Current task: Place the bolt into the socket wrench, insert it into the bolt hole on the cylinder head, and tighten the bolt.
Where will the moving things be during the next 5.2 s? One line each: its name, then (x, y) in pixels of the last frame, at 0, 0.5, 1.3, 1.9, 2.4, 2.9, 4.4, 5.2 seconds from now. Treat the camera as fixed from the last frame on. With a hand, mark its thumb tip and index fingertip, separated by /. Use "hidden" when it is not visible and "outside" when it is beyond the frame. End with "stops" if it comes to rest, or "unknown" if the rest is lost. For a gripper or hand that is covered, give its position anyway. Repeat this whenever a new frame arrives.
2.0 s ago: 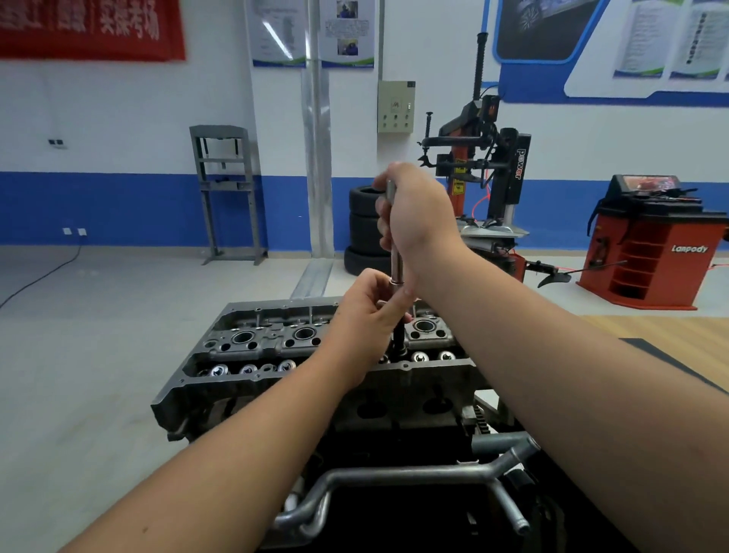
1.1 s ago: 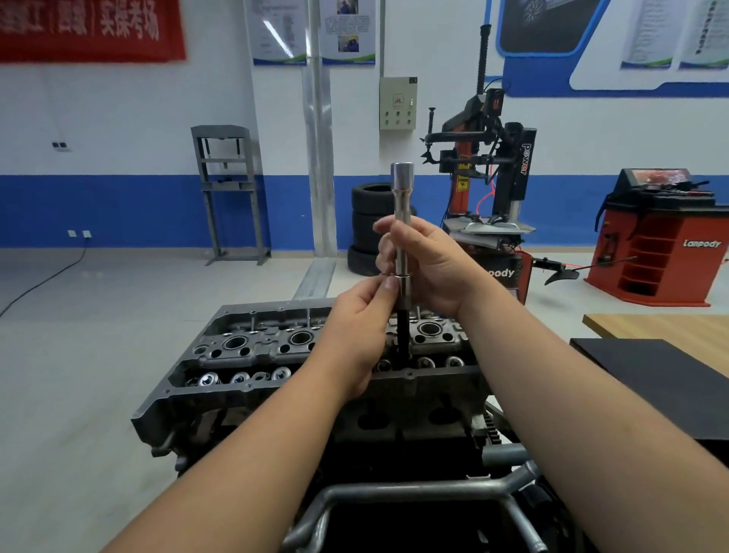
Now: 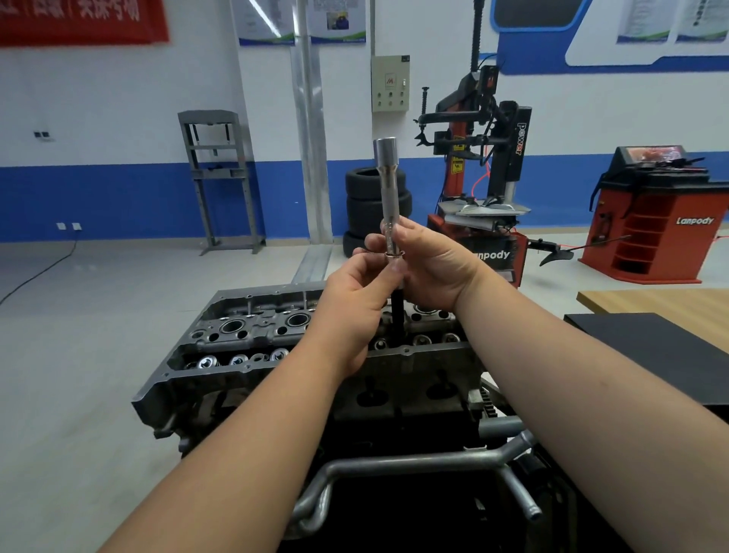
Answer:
left hand: (400, 262)/(405, 261) (400, 255)/(413, 257) (400, 256)/(413, 260) (405, 258)/(412, 256) (409, 256)/(418, 259) stops

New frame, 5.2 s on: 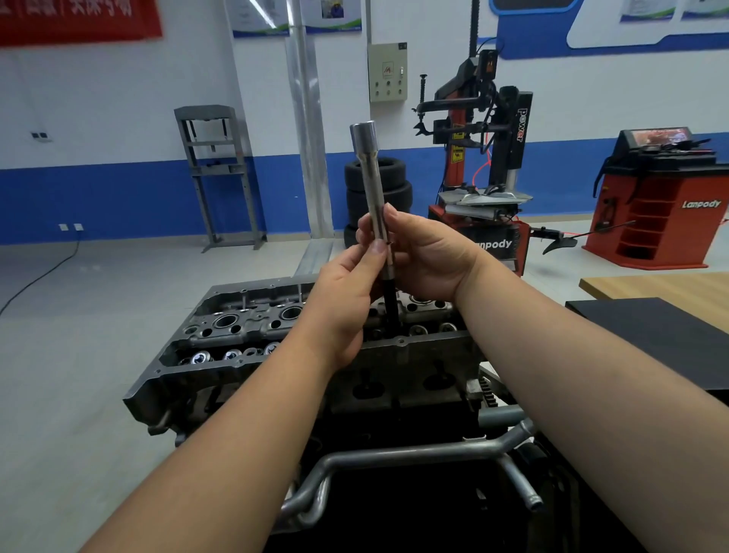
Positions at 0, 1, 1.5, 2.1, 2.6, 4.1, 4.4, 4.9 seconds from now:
right hand: (381, 209)/(360, 227) (383, 213)/(357, 230) (380, 215)/(359, 227) (375, 225)/(362, 232) (379, 221)/(363, 234) (382, 206)/(363, 227) (380, 209)/(367, 229) (377, 214)/(364, 232)

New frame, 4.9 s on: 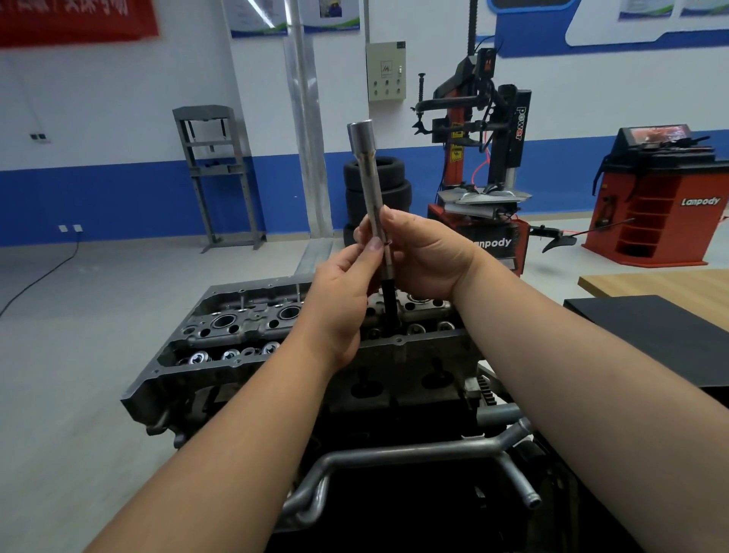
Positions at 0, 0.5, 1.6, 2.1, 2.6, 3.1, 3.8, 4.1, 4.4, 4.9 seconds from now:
left hand: (381, 235)/(409, 246) (379, 245)/(407, 249) (387, 241)/(399, 246) (395, 246)/(397, 246) (396, 247)/(398, 245) (394, 245)/(403, 245) (393, 245)/(401, 247) (379, 246)/(399, 246) (389, 241)/(405, 245) (379, 243)/(400, 247)
right hand: (373, 213)/(360, 231) (378, 206)/(361, 228) (373, 207)/(355, 225) (376, 209)/(359, 225) (372, 210)/(361, 227) (377, 203)/(363, 228) stops

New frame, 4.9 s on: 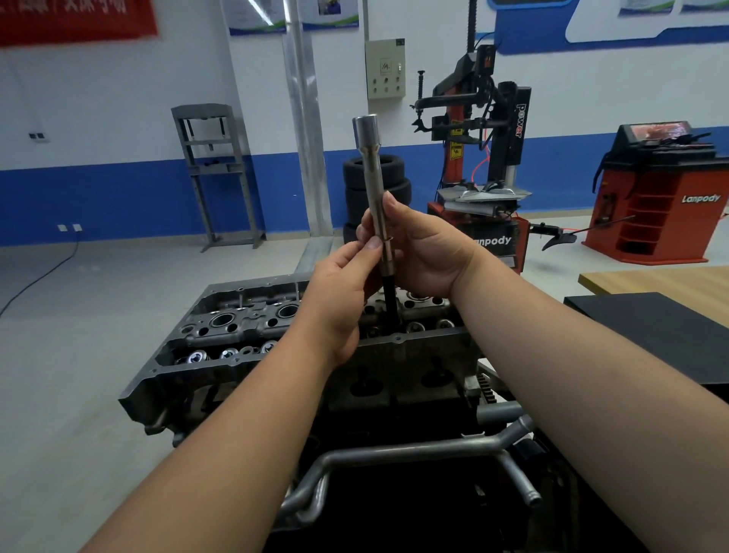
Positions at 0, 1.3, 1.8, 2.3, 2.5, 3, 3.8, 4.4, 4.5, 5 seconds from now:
right hand: (378, 198)/(362, 224) (377, 201)/(361, 224) (368, 204)/(359, 226) (373, 208)/(361, 223) (379, 209)/(360, 218) (354, 214)/(354, 228) (373, 86)/(359, 163) (350, 134)/(349, 167) (351, 185)/(349, 188) (383, 221)/(378, 225)

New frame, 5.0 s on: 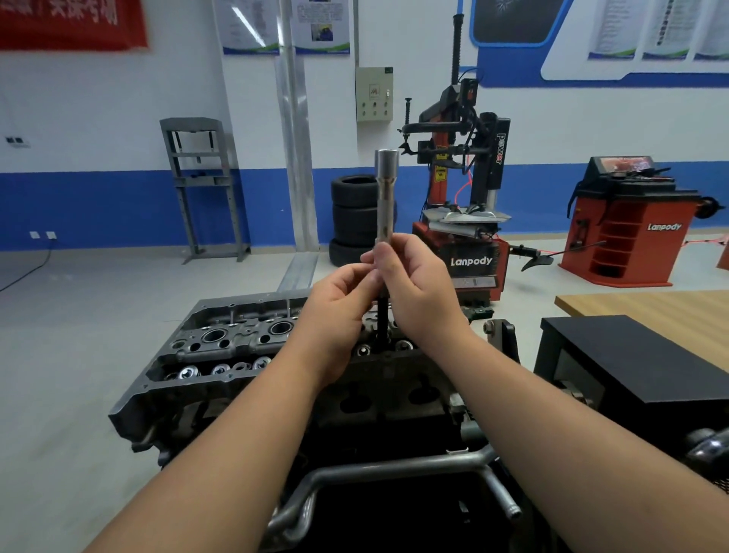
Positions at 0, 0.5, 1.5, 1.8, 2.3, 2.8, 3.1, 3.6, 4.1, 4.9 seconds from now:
right hand: (376, 245)/(371, 249) (381, 247)/(362, 256) (374, 251)/(358, 258) (365, 255)/(367, 262) (368, 255)/(369, 258) (372, 253)/(372, 260) (378, 251)/(362, 256) stops

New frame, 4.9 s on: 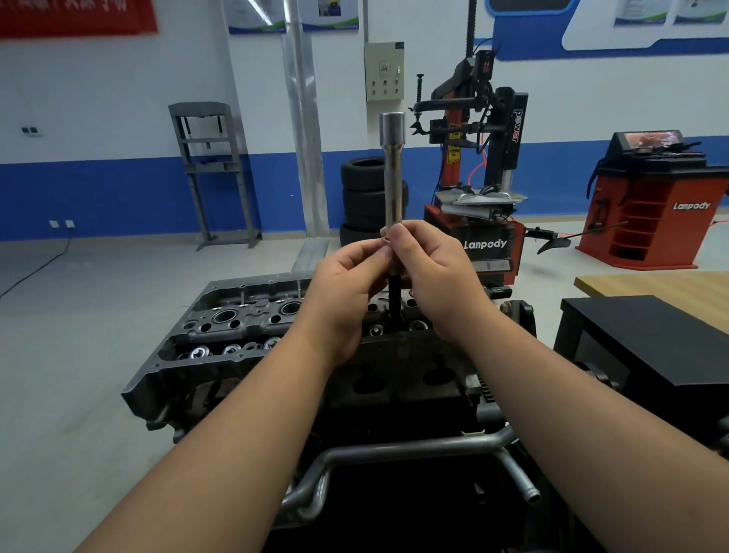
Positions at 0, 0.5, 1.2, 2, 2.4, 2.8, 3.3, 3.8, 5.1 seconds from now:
left hand: (389, 251)/(402, 243) (386, 250)/(402, 243) (404, 257)/(397, 249) (379, 250)/(398, 242) (389, 250)/(396, 246) (398, 250)/(398, 247) (380, 248)/(394, 248) (385, 248)/(402, 242) (397, 254)/(397, 248)

